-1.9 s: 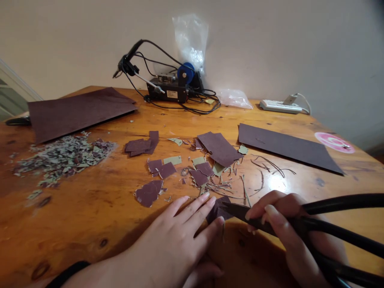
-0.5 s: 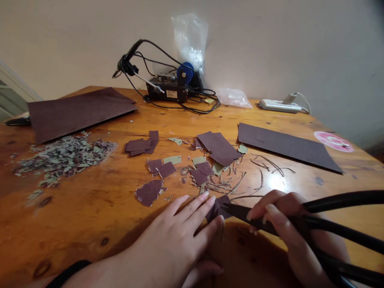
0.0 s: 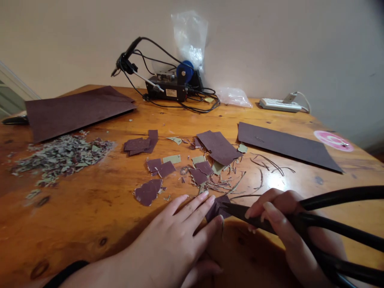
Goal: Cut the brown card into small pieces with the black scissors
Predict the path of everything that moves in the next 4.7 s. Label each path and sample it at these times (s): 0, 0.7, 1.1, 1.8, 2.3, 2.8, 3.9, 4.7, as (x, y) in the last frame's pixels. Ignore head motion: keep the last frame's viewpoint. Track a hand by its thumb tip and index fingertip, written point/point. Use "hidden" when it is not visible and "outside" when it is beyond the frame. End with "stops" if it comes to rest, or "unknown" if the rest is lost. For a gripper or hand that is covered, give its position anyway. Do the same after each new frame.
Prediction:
large black scissors: hidden (304, 220) (303, 218) (303, 219) (304, 216) (310, 228) (309, 226) (370, 206)
narrow brown card rectangle: (218, 207) (218, 207) (218, 207) (218, 207) (219, 207) (219, 207) (219, 207) (212, 214)
left hand: (226, 268)/(223, 221) (225, 269)/(224, 222) (226, 269)/(223, 223) (227, 268)/(224, 223) (226, 268)/(224, 221) (224, 269)/(222, 223) (225, 267)/(224, 221) (205, 227)/(201, 205)

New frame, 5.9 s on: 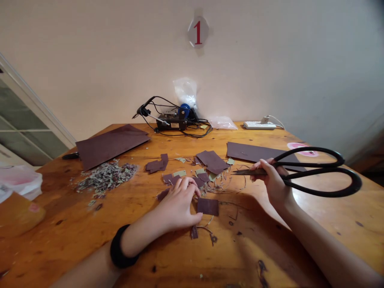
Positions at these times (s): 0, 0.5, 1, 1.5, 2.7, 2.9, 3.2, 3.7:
large black scissors: (294, 173) (293, 170) (290, 167) (283, 182) (282, 173) (280, 174) stops
narrow brown card rectangle: (208, 206) (205, 186) (219, 162) (228, 180) (161, 147) stops
left hand: (198, 213)/(199, 201) (199, 191)/(197, 189) (210, 170)/(207, 172) (220, 183)/(213, 186) (157, 148)/(155, 151) (157, 148)/(155, 150) stops
right hand: (259, 160)/(260, 169) (260, 158)/(262, 167) (258, 159)/(256, 167) (239, 182)/(241, 186) (248, 165)/(246, 172) stops

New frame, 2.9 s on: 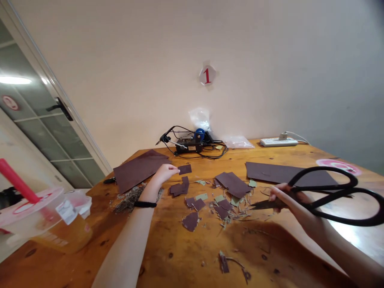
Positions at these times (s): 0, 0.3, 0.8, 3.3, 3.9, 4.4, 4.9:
large black scissors: (312, 198) (312, 197) (311, 198) (308, 198) (304, 199) (305, 199) (309, 196)
narrow brown card rectangle: (184, 169) (186, 169) (187, 169) hidden hidden hidden (174, 175)

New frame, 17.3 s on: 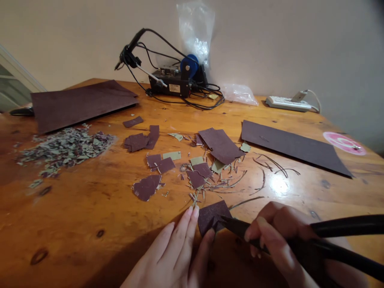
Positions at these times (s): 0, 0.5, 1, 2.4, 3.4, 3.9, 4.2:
large black scissors: (307, 242) (307, 249) (331, 228) (383, 193) outside (383, 184) (364, 179)
wider brown card rectangle: (215, 217) (215, 217) (215, 216) (207, 224) (206, 222) (201, 260) (197, 277)
left hand: (194, 257)/(212, 229) (190, 257)/(209, 231) outside/(212, 234) (195, 240)/(197, 213) (203, 251)/(198, 211) (178, 263)/(201, 248) (183, 280)/(202, 276)
right hand: (256, 226)/(255, 242) (255, 229)/(258, 254) (276, 199)/(279, 233) (313, 156)/(306, 175) (329, 149)/(312, 169) (320, 147)/(307, 166) (310, 148)/(300, 167)

